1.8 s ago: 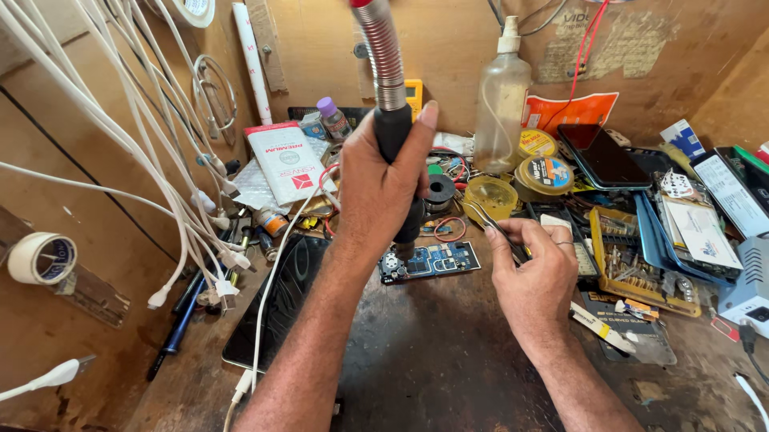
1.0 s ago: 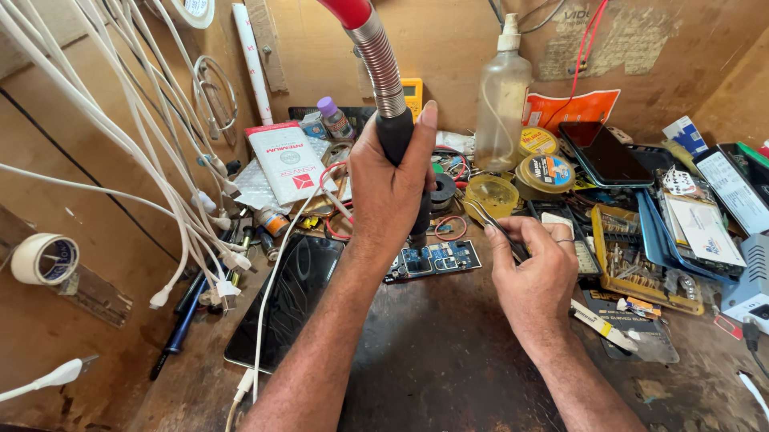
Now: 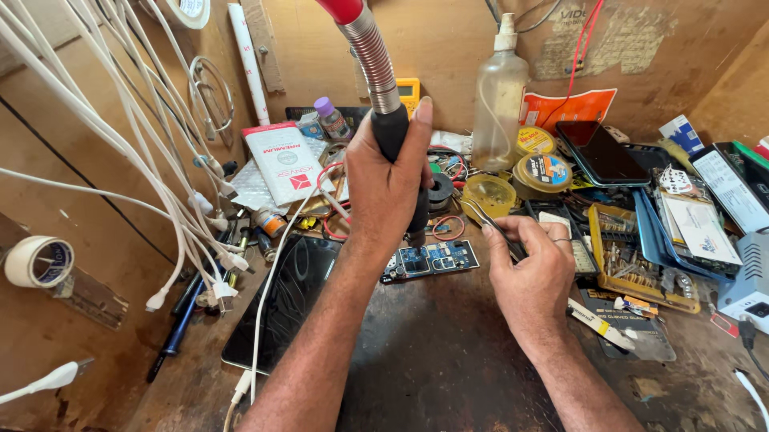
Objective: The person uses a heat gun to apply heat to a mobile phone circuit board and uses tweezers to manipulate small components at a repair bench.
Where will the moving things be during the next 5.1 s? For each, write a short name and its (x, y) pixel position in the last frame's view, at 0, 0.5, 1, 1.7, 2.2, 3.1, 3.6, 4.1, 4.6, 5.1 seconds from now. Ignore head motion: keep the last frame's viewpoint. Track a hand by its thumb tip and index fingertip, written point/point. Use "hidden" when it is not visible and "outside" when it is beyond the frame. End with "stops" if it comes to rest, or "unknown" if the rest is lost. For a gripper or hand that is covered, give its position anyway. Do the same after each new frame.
black heat gun with spring-wrapped red hose: (392, 137) (392, 133) (380, 132) (386, 130) (389, 126) (387, 130) (381, 129) (388, 127) (401, 121) (397, 122)
left hand: (426, 110)/(417, 141) (427, 109)/(418, 137) (414, 105)/(410, 134) (415, 109)/(408, 135) (424, 100)/(418, 126) (419, 100)/(418, 121) (414, 102)/(412, 119) (422, 101)/(418, 126) stops

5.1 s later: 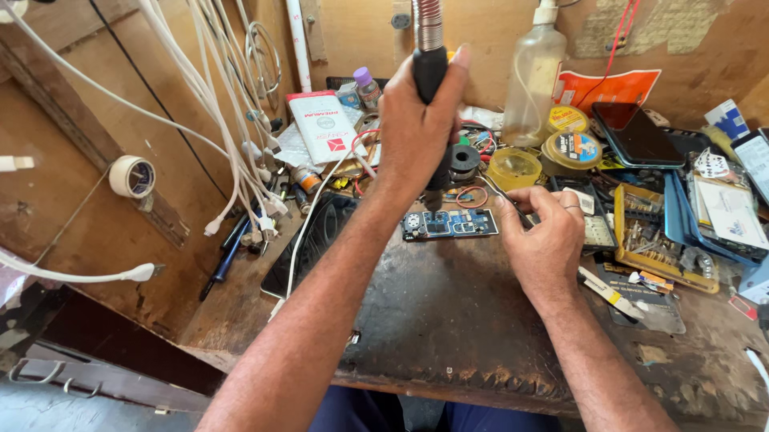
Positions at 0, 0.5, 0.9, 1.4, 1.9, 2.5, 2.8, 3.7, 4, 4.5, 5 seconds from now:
black heat gun with spring-wrapped red hose: (430, 82) (422, 93) (426, 96) (423, 95) (435, 93) (426, 96) (429, 94) (428, 98) (436, 92) (436, 93) (434, 98)
left hand: (465, 57)/(452, 90) (457, 65)/(449, 94) (462, 71)/(449, 103) (459, 71)/(450, 97) (468, 67)/(457, 99) (462, 72)/(448, 105) (465, 68)/(454, 98) (465, 73)/(451, 106) (471, 66)/(458, 98) (470, 68)/(457, 100) (469, 73)/(457, 105)

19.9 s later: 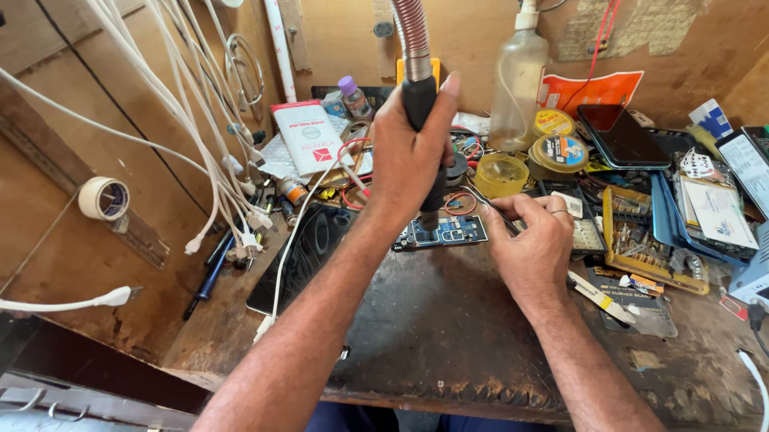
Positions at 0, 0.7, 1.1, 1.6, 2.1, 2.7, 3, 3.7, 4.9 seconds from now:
left hand: (454, 85)/(441, 117) (448, 81)/(439, 111) (449, 77)/(439, 108) (443, 75)/(434, 108) (440, 79)/(434, 106) (445, 85)/(436, 115) (446, 76)/(438, 107) (450, 82)/(441, 113) (440, 78)/(433, 108)

